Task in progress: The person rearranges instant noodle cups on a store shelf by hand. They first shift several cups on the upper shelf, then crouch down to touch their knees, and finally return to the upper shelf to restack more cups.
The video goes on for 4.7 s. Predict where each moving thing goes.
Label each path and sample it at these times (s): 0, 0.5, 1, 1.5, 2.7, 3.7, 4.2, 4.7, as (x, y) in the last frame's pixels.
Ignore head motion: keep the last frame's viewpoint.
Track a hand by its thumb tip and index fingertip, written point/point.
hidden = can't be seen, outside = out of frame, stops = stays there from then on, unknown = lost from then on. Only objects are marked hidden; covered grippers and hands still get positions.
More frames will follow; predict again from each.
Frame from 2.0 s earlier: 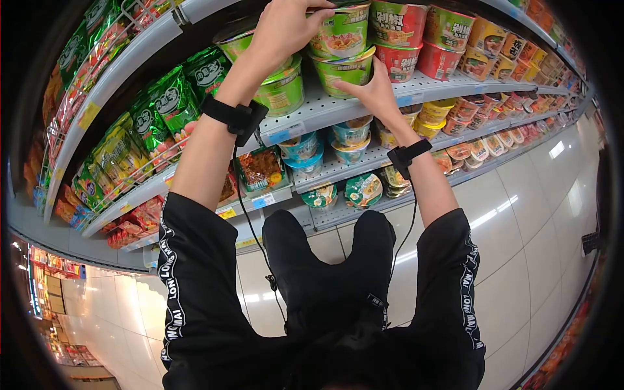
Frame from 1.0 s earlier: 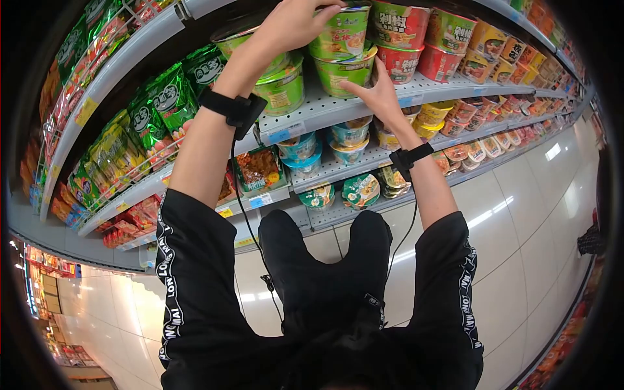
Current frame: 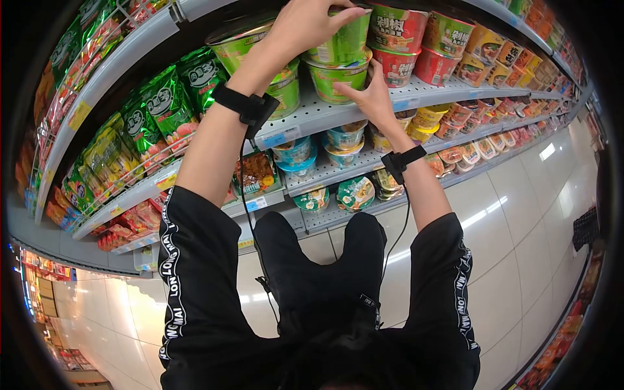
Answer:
left hand: (359, 10)/(350, 9) (363, 18)/outside (344, 23)/(336, 7) (362, 23)/(335, 7) (356, 19)/(334, 4) (339, 21)/outside (343, 34)/(342, 8) (333, 72)/(335, 41)

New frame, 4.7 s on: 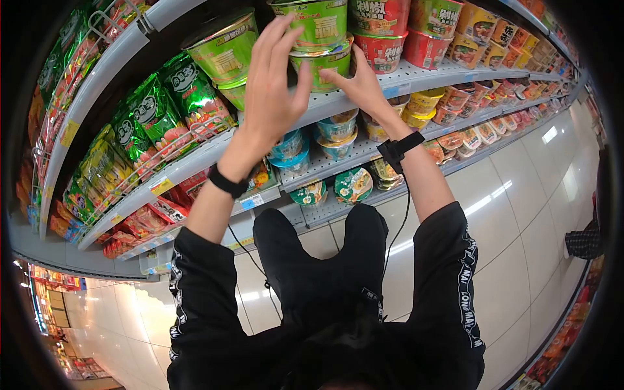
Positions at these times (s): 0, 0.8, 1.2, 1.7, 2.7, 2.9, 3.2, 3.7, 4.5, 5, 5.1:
left hand: (307, 63)/(303, 30) (264, 84)/(203, 74) (259, 74)/(194, 71) (254, 54)/(187, 56) (266, 90)/(208, 81) (265, 90)/(208, 81) (265, 91)/(208, 80) stops

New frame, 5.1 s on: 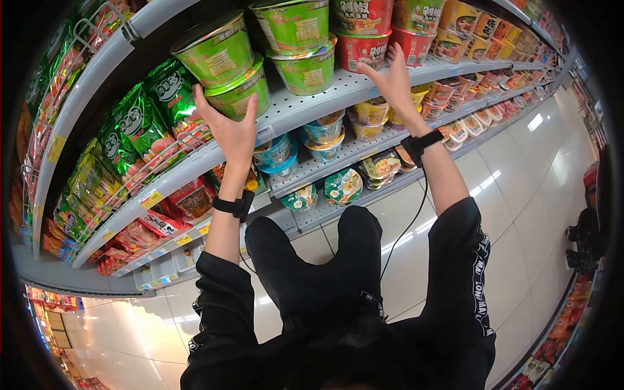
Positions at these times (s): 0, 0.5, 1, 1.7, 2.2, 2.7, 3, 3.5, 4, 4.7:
red instant noodle cup: (363, 52) (362, 51) (361, 54) (359, 51) (371, 54) (364, 55) (365, 54) (375, 52) (376, 51) (364, 50)
red and green instant noodle cup: (363, 16) (363, 16) (360, 19) (358, 30) (371, 21) (369, 13) (367, 13) (378, 14) (377, 16) (372, 15)
left hand: (257, 96)/(199, 85) (255, 96)/(198, 84) (254, 98)/(195, 87) (366, 100)/(354, 68) (333, 92)/(324, 81) (307, 140)/(294, 111) (315, 125)/(306, 104) (379, 68)/(343, 47) (386, 65)/(341, 44) (389, 56)/(342, 44)
right hand: (358, 63)/(396, 42) (349, 59)/(382, 38) (356, 63)/(384, 41) (358, 62)/(383, 42) (360, 63)/(382, 38) (363, 64)/(382, 38) (363, 65)/(383, 40) (367, 67)/(389, 39) (378, 67)/(391, 41) (366, 24)/(399, 3)

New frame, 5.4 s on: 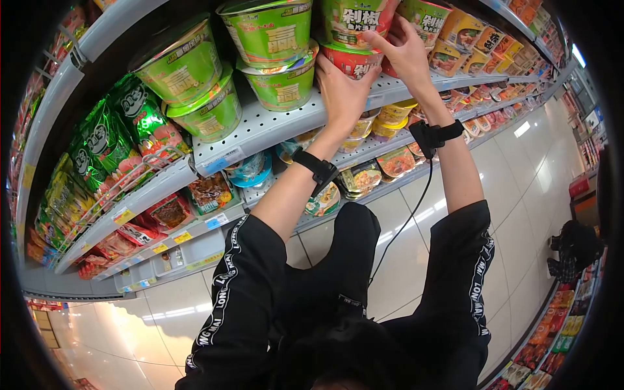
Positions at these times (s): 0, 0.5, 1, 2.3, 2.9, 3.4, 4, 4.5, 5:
left hand: (380, 71)/(322, 50) (379, 72)/(325, 50) (379, 72)/(327, 50) (379, 74)/(322, 50) (380, 76)/(322, 49) (377, 75)/(325, 50) (325, 131)/(299, 103) (302, 92)/(236, 78) (313, 86)/(248, 73)
right hand: (365, 35)/(380, 14) (358, 30)/(382, 4) (361, 29)/(386, 5) (353, 42)/(387, 14) (358, 41)/(390, 14) (369, 72)/(407, 44) (353, 89)/(387, 54) (341, 85)/(374, 55) (342, 86)/(373, 58)

